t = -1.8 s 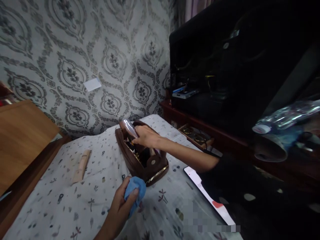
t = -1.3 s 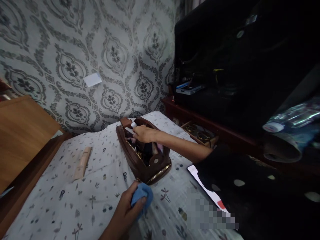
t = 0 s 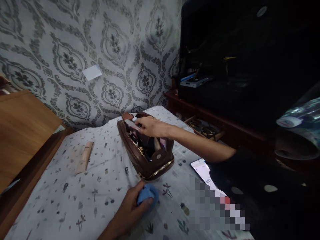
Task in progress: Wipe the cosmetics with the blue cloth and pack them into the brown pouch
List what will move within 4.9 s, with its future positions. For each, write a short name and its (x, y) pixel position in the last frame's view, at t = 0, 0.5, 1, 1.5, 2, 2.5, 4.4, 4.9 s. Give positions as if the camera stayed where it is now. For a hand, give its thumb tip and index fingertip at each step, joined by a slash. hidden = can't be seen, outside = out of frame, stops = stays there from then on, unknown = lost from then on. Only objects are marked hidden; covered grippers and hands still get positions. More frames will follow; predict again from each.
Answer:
shiny rose-gold tube: (138, 129) (140, 124) (149, 110) (150, 123) (158, 114) (139, 136) (138, 138) (139, 141)
blue cloth: (149, 195) (148, 195) (148, 197) (147, 197) (148, 199) (147, 194) (121, 146) (91, 153)
left hand: (151, 199)/(152, 190) (152, 198)/(150, 196) (145, 201)/(145, 186) (145, 202)/(145, 186) (145, 204)/(145, 188) (152, 199)/(152, 195) (124, 141)/(124, 138) (93, 155)/(92, 152)
right hand: (137, 129)/(136, 130) (133, 122)/(137, 122) (146, 103)/(149, 102) (147, 118)/(153, 119) (153, 105)/(155, 107) (127, 122)/(121, 120) (141, 148)/(141, 143) (139, 145)/(139, 139)

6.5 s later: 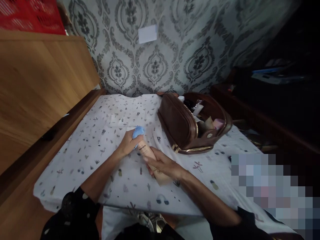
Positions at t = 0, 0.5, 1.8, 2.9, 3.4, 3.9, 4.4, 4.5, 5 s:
beige cosmetic tube: (151, 159) (154, 157) (151, 151) (154, 146) (151, 152) (152, 149) (146, 150) (145, 152) (139, 150)
blue cloth: (138, 133) (129, 134) (130, 138) (144, 144) (136, 140) (142, 153) (137, 152) (136, 153) (148, 154)
left hand: (143, 134)/(138, 140) (134, 131)/(136, 120) (139, 132)/(139, 130) (152, 137)/(153, 140) (143, 126)/(145, 130) (156, 147)/(153, 144) (145, 155)/(144, 151) (141, 158)/(141, 154) (149, 155)/(149, 143)
right hand: (144, 157)/(146, 158) (151, 146)/(146, 149) (146, 154)/(147, 146) (151, 145)/(147, 141) (148, 149)/(145, 149) (150, 145)/(145, 146) (156, 143)/(151, 134) (156, 144)/(151, 137) (153, 147)/(151, 143)

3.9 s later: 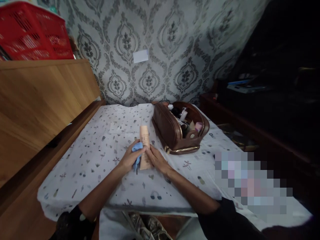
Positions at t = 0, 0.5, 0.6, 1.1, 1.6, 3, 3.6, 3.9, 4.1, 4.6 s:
beige cosmetic tube: (145, 148) (139, 148) (139, 150) (135, 149) (134, 151) (132, 153) (133, 149) (137, 146) stops
blue cloth: (138, 153) (133, 152) (132, 153) (143, 155) (120, 154) (146, 157) (118, 155) (136, 153) (145, 155) (126, 153)
left hand: (148, 146)/(146, 145) (140, 154)/(139, 151) (137, 157)/(136, 154) (143, 156)/(144, 146) (125, 155)/(125, 149) (141, 155)/(148, 140) (114, 156)/(123, 148) (133, 151)/(138, 138) (141, 150)/(147, 141) (121, 153)/(128, 144)
right hand: (144, 146)/(140, 148) (148, 143)/(145, 137) (148, 144)/(145, 140) (146, 147)/(146, 145) (146, 146)/(145, 141) (145, 148)/(145, 145) (145, 149)/(145, 143) (146, 147)/(149, 146) (146, 147)/(151, 147) (147, 147)/(146, 142)

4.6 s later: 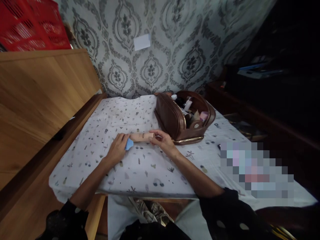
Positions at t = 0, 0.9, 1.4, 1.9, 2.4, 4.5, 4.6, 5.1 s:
beige cosmetic tube: (138, 137) (140, 136) (165, 123) (231, 109) (192, 102) (215, 86) (217, 83) (216, 81)
blue cloth: (129, 144) (119, 137) (136, 113) (187, 129) (178, 138) (207, 86) (210, 92) (197, 108)
left hand: (124, 144)/(131, 136) (127, 135)/(127, 131) (148, 107)/(143, 106) (201, 122)/(190, 119) (188, 134)/(185, 133) (228, 78)/(217, 76) (235, 86)/(220, 81) (216, 95)/(198, 106)
right hand: (149, 137)/(149, 133) (153, 134)/(153, 136) (185, 137)/(185, 131) (236, 103)/(220, 106) (185, 90)/(187, 98) (216, 69)/(209, 80) (219, 67)/(214, 79) (226, 69)/(204, 78)

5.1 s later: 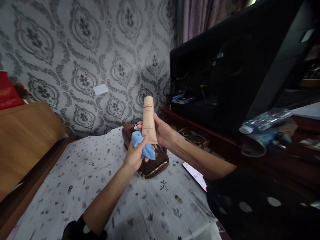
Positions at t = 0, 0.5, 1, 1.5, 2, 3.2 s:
beige cosmetic tube: (149, 121) (143, 117) (147, 133) (144, 135) (147, 137) hidden
blue cloth: (143, 145) (135, 121) (117, 140) (118, 152) (120, 160) (124, 170)
left hand: (150, 134)/(146, 141) (147, 120)/(143, 118) (119, 136)/(117, 131) (120, 148)/(119, 145) (122, 155)/(122, 152) (126, 163)/(126, 160)
right hand: (153, 111)/(141, 120) (138, 110)/(141, 114) (138, 130)/(141, 122) (135, 132)/(135, 129) (132, 129)/(134, 129) unknown

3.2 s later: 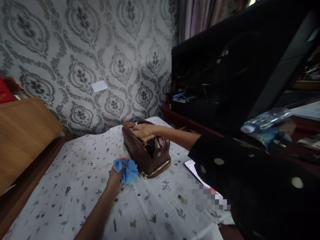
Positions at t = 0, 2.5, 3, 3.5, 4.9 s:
blue cloth: (126, 171) (79, 175) stops
left hand: (128, 163)/(127, 159) (135, 129)/(137, 129) (134, 130)/(137, 129) (136, 126)/(137, 128) unknown

